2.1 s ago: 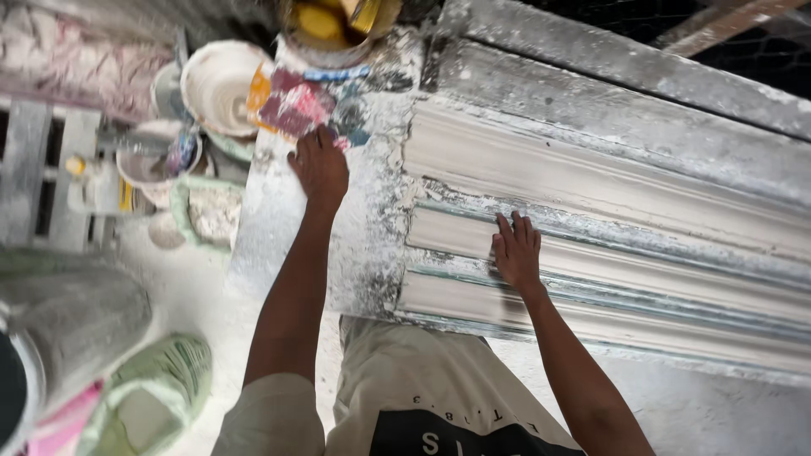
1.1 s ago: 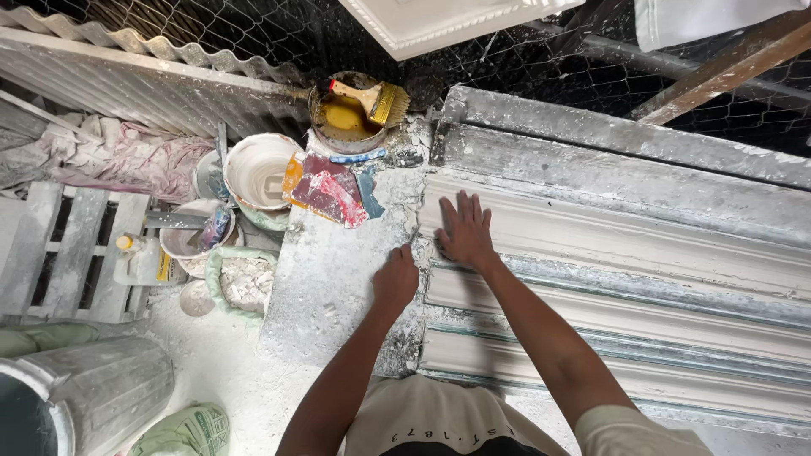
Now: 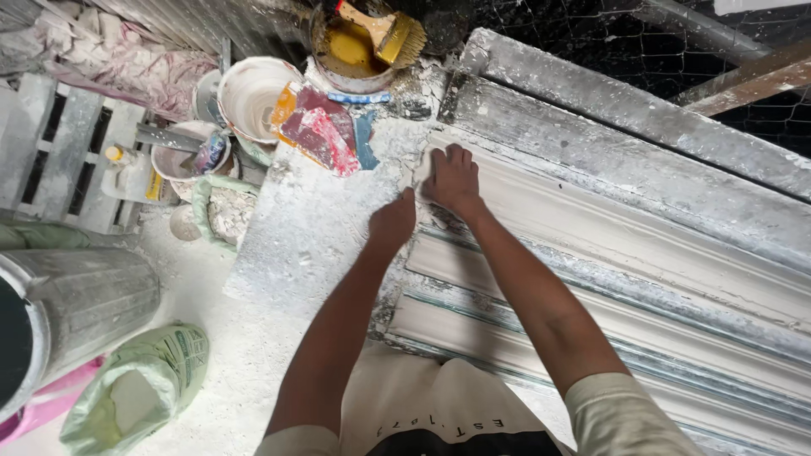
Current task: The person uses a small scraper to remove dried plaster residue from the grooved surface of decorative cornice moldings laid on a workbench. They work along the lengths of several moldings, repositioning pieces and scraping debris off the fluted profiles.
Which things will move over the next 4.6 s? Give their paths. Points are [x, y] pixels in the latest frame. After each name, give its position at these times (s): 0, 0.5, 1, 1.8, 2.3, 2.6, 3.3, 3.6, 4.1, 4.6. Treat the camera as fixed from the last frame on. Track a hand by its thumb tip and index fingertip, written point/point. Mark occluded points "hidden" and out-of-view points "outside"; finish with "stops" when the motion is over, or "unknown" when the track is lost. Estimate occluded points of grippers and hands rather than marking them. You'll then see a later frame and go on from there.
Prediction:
right hand: [427, 179]/[434, 154] [402, 162]/[411, 167] [418, 157]/[415, 170] [425, 161]/[411, 164] [429, 158]/[416, 161] [426, 161]/[414, 170] [421, 167]/[411, 168] [424, 163]/[415, 172] [427, 156]/[422, 173] [441, 156]/[418, 167]

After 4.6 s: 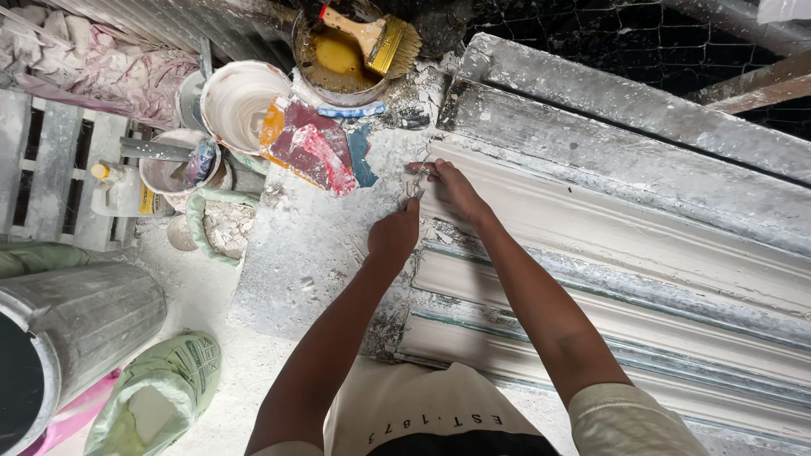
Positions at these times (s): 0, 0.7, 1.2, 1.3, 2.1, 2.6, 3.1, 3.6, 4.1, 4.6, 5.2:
left hand: [409, 215]/[406, 211] [405, 210]/[401, 202] [406, 228]/[404, 217] [404, 227]/[402, 219] [405, 225]/[407, 210] [408, 220]/[401, 214] [406, 214]/[401, 208] [415, 224]/[409, 214] [406, 223]/[403, 214] [416, 209]/[413, 196] [409, 221]/[407, 212]
right hand: [438, 158]/[415, 169] [424, 182]/[407, 171] [427, 163]/[421, 179] [428, 162]/[422, 178] [446, 178]/[450, 176] [443, 184]/[452, 182] [445, 191]/[451, 184] stops

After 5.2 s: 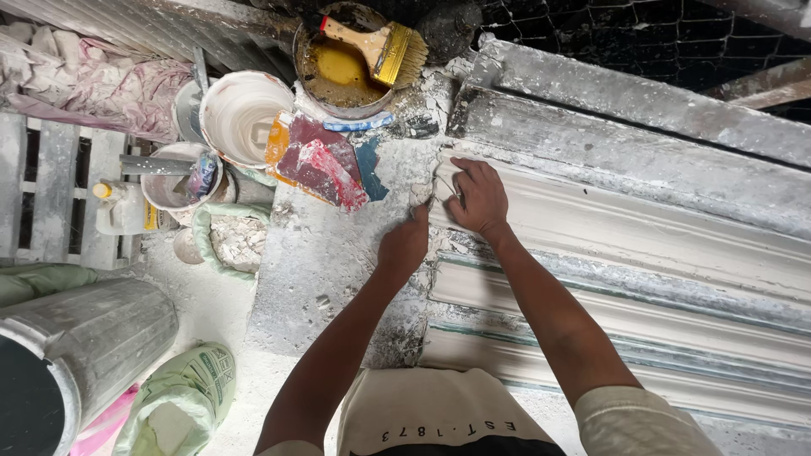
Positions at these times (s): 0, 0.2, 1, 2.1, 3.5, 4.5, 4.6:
left hand: [418, 226]/[416, 217] [423, 227]/[422, 213] [421, 218]/[417, 210] [418, 216]/[417, 209] [421, 207]/[418, 203] [411, 222]/[409, 208] [411, 222]/[408, 205]
right hand: [453, 198]/[460, 188] [451, 200]/[459, 189] [454, 198]/[460, 188] [449, 182]/[454, 182] [448, 179]/[449, 169] [448, 194]/[450, 195] [447, 195]/[451, 197]

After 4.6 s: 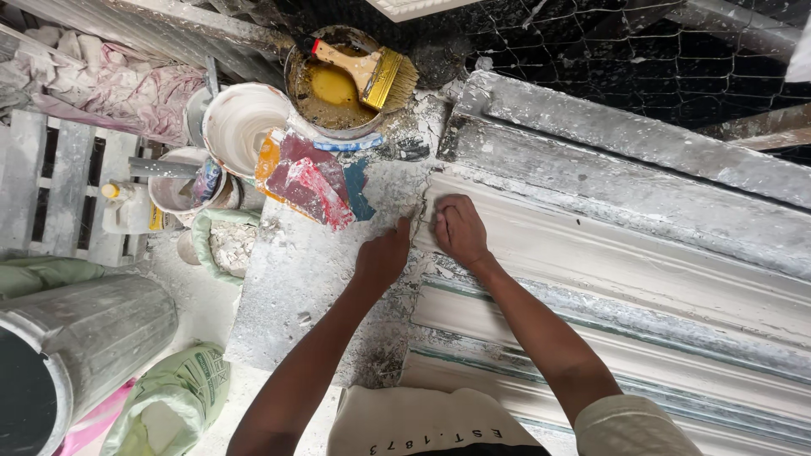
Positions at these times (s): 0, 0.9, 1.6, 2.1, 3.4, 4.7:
small metal scraper with purple handle: [408, 219] [425, 184] [398, 243] [410, 226] [405, 202] [389, 247]
left hand: [401, 239]/[400, 221] [422, 203]/[418, 192] [402, 253]/[395, 243] [406, 238]/[405, 228] [414, 199]/[405, 204] [391, 258]/[386, 241]
right hand: [437, 214]/[441, 217] [439, 211]/[441, 209] [445, 212]/[446, 210] [446, 213]/[446, 207] [490, 295]/[489, 282] [490, 295]/[487, 285]

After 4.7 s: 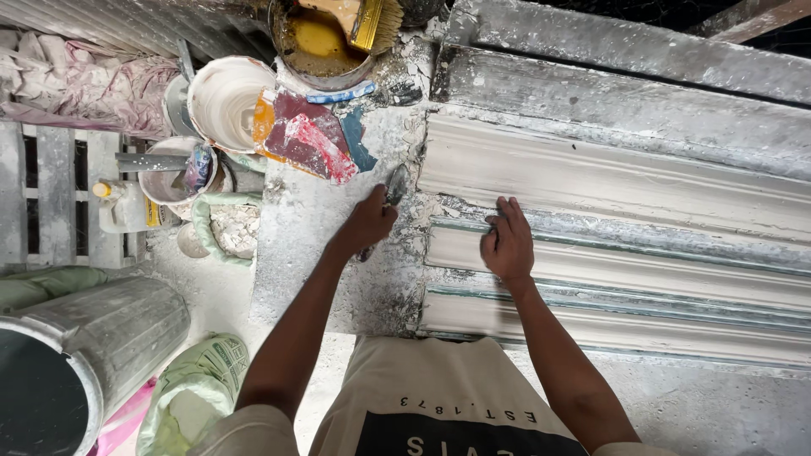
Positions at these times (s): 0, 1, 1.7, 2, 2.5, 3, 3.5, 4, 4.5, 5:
small metal scraper with purple handle: [390, 199] [393, 172] [383, 210] [389, 237] [550, 223] [591, 177] [596, 162] [596, 161] [575, 159] [580, 153]
left hand: [394, 208]/[386, 194] [392, 195]/[396, 182] [386, 230]/[377, 208] [395, 256]/[388, 242] [539, 243]/[532, 231] [535, 169]/[533, 155] [537, 180]/[536, 162] [537, 178]/[535, 161] [530, 180]/[528, 163] [528, 187]/[526, 169]
right hand: [494, 230]/[490, 221] [494, 228]/[494, 216] [491, 228]/[491, 217] [483, 233]/[484, 213] [563, 253]/[563, 219] [603, 196]/[600, 174] [612, 177]/[603, 160] [614, 176]/[605, 159] [590, 174]/[583, 157] [592, 171]/[591, 149]

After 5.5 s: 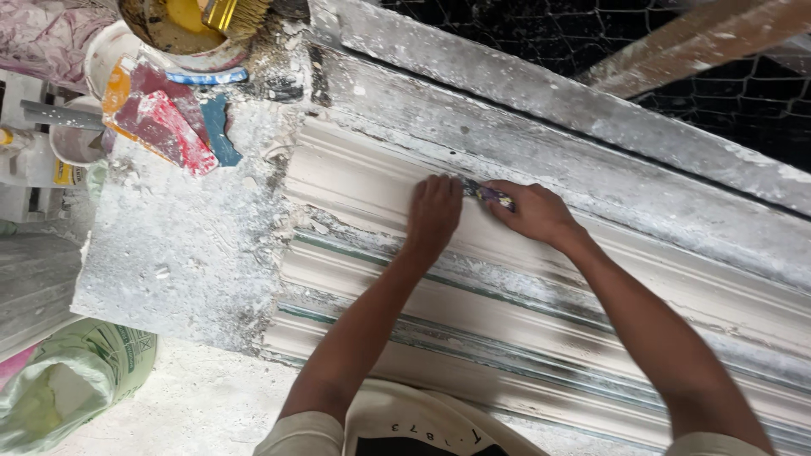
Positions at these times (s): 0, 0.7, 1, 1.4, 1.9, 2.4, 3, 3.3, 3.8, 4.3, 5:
small metal scraper with purple handle: [478, 191] [386, 153] [342, 137] [394, 259] [410, 190] [395, 156] [402, 148] [508, 180] [519, 182] [466, 174] [498, 188]
left hand: [452, 196]/[453, 183] [360, 161]/[360, 149] [316, 142]/[306, 127] [401, 280]/[404, 269] [395, 200]/[392, 190] [372, 155]/[398, 144] [373, 146]/[399, 134] [494, 175]/[500, 169] [514, 176]/[511, 173] [443, 171]/[457, 164] [476, 176]/[504, 177]
right hand: [486, 206]/[482, 185] [390, 166]/[387, 153] [352, 147]/[354, 129] [419, 319]/[418, 290] [578, 288]/[606, 272] [575, 295]/[604, 277] [572, 290]/[601, 273] [573, 283]/[603, 266] [555, 279]/[583, 259] [652, 324]/[677, 306] [655, 330]/[675, 308]

